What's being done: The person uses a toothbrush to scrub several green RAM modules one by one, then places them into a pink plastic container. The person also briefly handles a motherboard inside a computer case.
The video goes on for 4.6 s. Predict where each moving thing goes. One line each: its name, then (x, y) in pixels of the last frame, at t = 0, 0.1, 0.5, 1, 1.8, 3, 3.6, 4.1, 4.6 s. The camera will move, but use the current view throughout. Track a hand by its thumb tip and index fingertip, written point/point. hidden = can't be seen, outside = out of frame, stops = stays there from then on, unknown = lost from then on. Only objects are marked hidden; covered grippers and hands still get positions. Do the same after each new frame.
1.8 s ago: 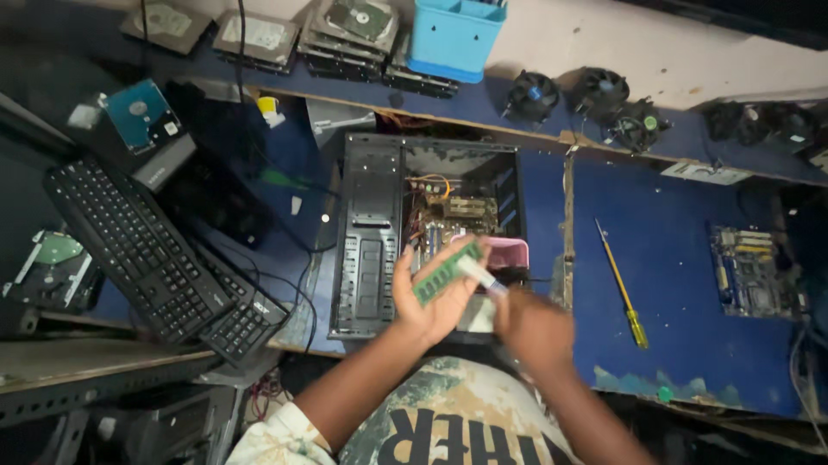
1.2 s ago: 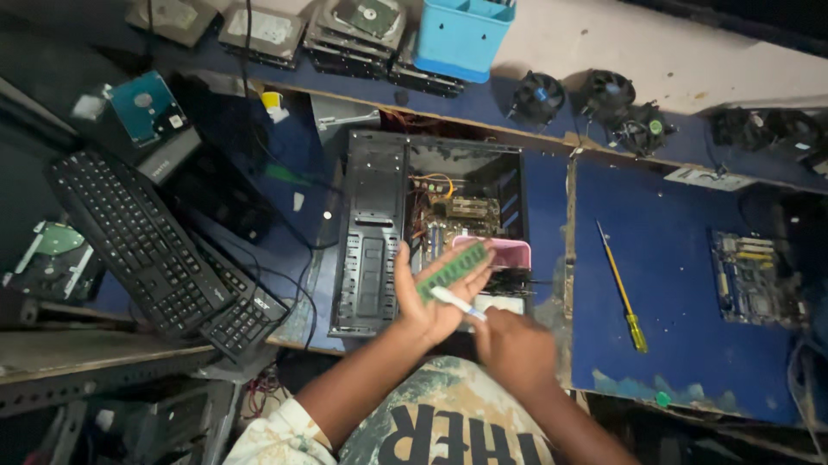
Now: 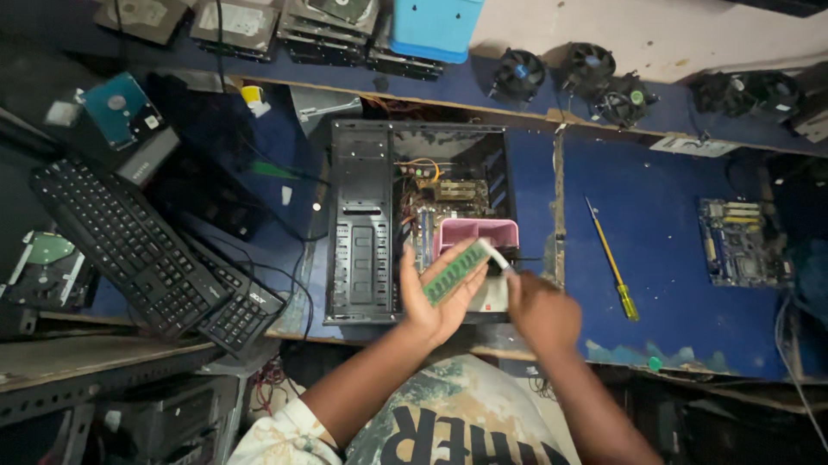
green RAM module: (455, 271) (455, 271) (462, 267) (478, 261) (508, 250) (502, 245) (489, 247) (422, 258) hidden
white toothbrush: (507, 269) (496, 278) (496, 284) (518, 303) (557, 252) (520, 280) (582, 229) (568, 260) (544, 268)
left hand: (404, 248)/(472, 240) (404, 243)/(476, 236) (409, 245)/(480, 232) (472, 241)/(484, 222) (480, 254)/(513, 220) (456, 248)/(499, 220) (446, 251)/(482, 227) (437, 255)/(437, 243) (453, 269)/(462, 249)
right hand: (508, 275)/(520, 293) (498, 288)/(510, 300) (502, 296)/(511, 302) (506, 307)/(498, 272) (567, 250)/(530, 266) (520, 279)/(528, 287) (583, 235)/(579, 248) (575, 267)/(562, 291) (551, 275)/(540, 297)

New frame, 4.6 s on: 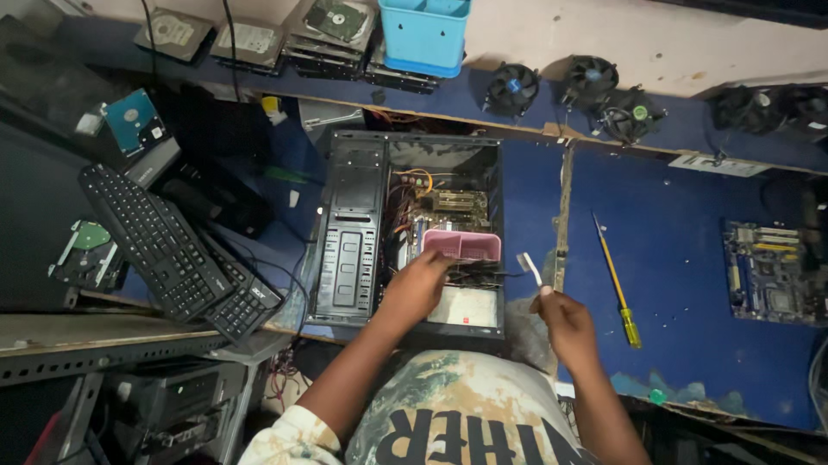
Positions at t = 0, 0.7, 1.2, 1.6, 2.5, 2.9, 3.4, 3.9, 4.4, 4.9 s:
white toothbrush: (540, 284) (506, 287) (496, 285) (495, 295) (488, 294) (485, 285) (481, 285) (481, 282) (485, 288) (493, 288)
pink plastic container: (462, 249) (457, 259) (438, 260) (433, 255) (365, 210) (257, 196) (265, 218) (263, 240) (272, 239) (272, 239)
silver coin cell battery: (320, 211) (320, 211) (320, 211) (320, 211) (320, 211) (320, 211) (320, 211) (320, 211) (320, 211) (340, 214)
left hand: (442, 279)/(453, 260) (442, 296)/(454, 236) (429, 278)/(437, 235) (438, 303)/(438, 230) (341, 218)/(347, 200) (241, 224)/(233, 202) (257, 245)/(244, 227) (262, 264)/(234, 257) (312, 184)/(310, 188) (322, 194)/(322, 198)
right hand: (546, 292)/(535, 314) (512, 295)/(503, 311) (501, 298)/(493, 315) (498, 304)/(488, 322) (492, 306)/(478, 322) (485, 298)/(476, 313) (471, 299)/(468, 302) (472, 295)/(471, 299) (472, 301)/(471, 301) (476, 303)/(477, 301)

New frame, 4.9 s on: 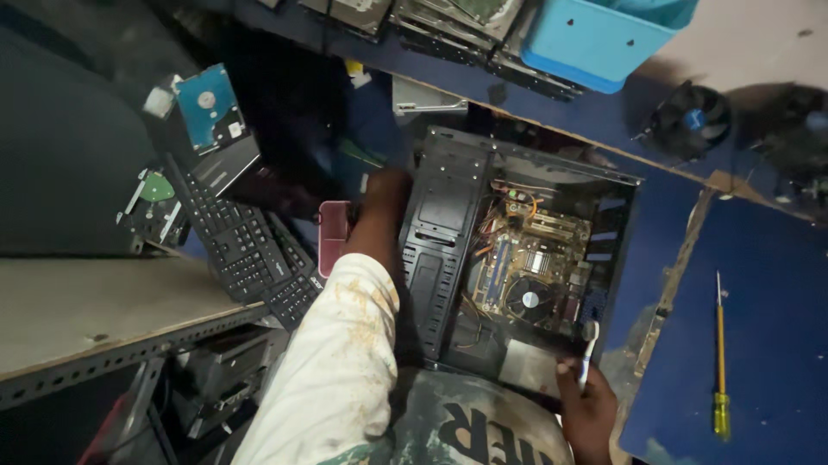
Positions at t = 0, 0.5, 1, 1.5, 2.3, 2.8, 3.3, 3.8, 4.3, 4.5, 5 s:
white toothbrush: (587, 359) (595, 362) (595, 330) (611, 334) hidden hidden hidden hidden hidden hidden hidden
silver coin cell battery: (418, 227) (456, 247) (506, 273) (560, 324) (558, 316) hidden hidden hidden hidden hidden hidden
left hand: (401, 180)/(399, 182) (407, 179)/(405, 178) (508, 279)/(506, 276) (562, 328)/(561, 311) (552, 315)/(550, 307) (527, 270)/(534, 254) (521, 260)/(527, 243) stops
right hand: (563, 370)/(563, 365) (576, 374)/(569, 371) (594, 349)/(600, 334) (609, 354)/(616, 346) (564, 320)/(570, 307) (584, 277)/(582, 266) (561, 266)/(564, 260) (560, 265)/(559, 262) (555, 255)/(561, 255) (562, 263)/(565, 262) (555, 258)/(572, 254)

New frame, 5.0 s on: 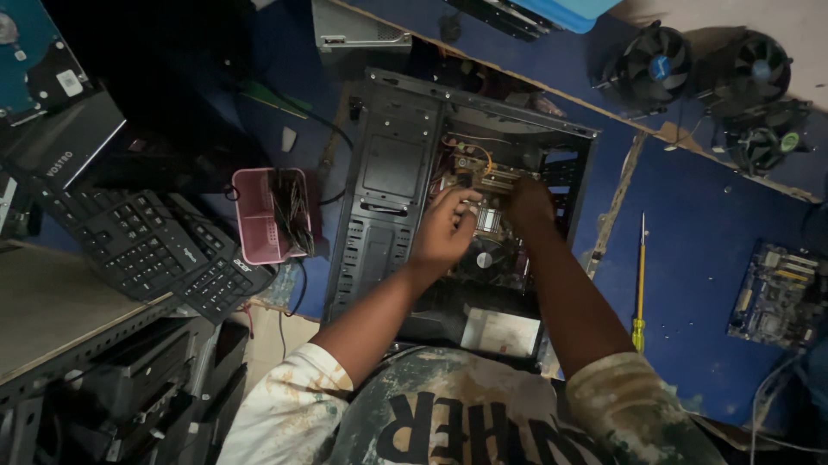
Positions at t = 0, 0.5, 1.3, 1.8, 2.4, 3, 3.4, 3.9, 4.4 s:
left hand: (471, 216)/(478, 197) (470, 210)/(477, 193) (472, 229)/(474, 217) (470, 229)/(474, 218) (448, 245)/(451, 230) (436, 271)/(431, 259) (430, 266)/(432, 252) (427, 254)/(424, 246) (431, 254)/(430, 241)
right hand: (499, 199)/(516, 193) (527, 167)/(531, 167) (571, 224)/(564, 227) (573, 231)/(561, 234) (569, 230)/(554, 234) (483, 224)/(497, 215) (466, 193)/(473, 178) (461, 187)/(477, 179) (449, 205)/(464, 198)

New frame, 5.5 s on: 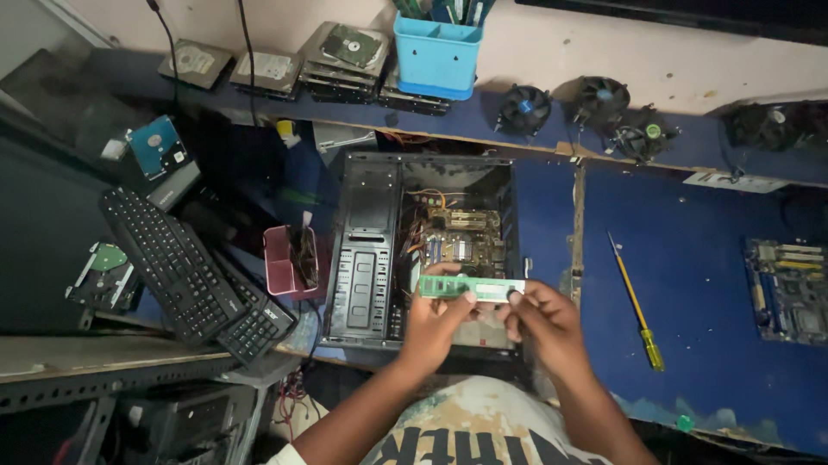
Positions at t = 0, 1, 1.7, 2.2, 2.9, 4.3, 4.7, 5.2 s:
green RAM module: (471, 288) (497, 319) (488, 317) (481, 313) (468, 312) (435, 273) stops
left hand: (469, 295)/(461, 267) (465, 337)/(457, 279) (457, 329)/(453, 280) (450, 324)/(443, 281) (447, 296)/(435, 270) (436, 275)/(427, 274) stops
right hand: (518, 297)/(506, 297) (555, 323)/(543, 300) (542, 324)/(529, 305) (531, 323)/(523, 307) (485, 341)/(488, 320) (490, 316)/(489, 308) stops

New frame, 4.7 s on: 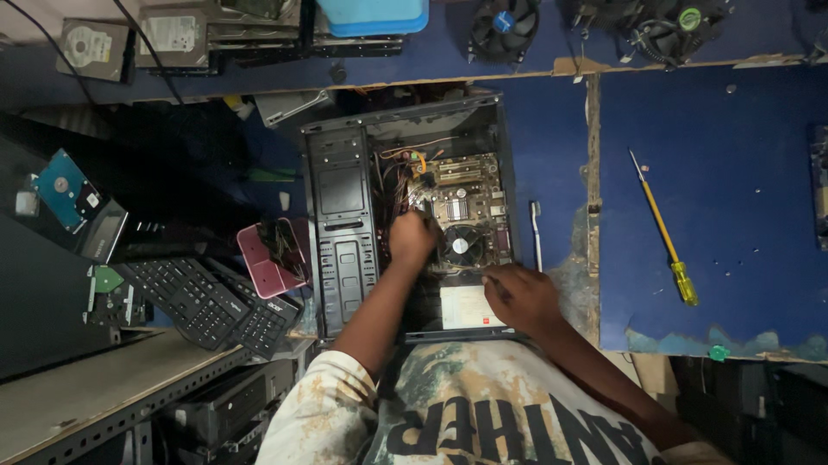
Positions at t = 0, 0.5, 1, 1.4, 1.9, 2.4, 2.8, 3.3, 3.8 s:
left hand: (434, 223)/(421, 226) (433, 224)/(424, 226) (435, 225)/(428, 225) (434, 228)/(427, 228) (420, 240)/(429, 209) (425, 240)/(426, 235) (427, 230)/(429, 213) (425, 236)/(429, 220) (425, 243)/(428, 217)

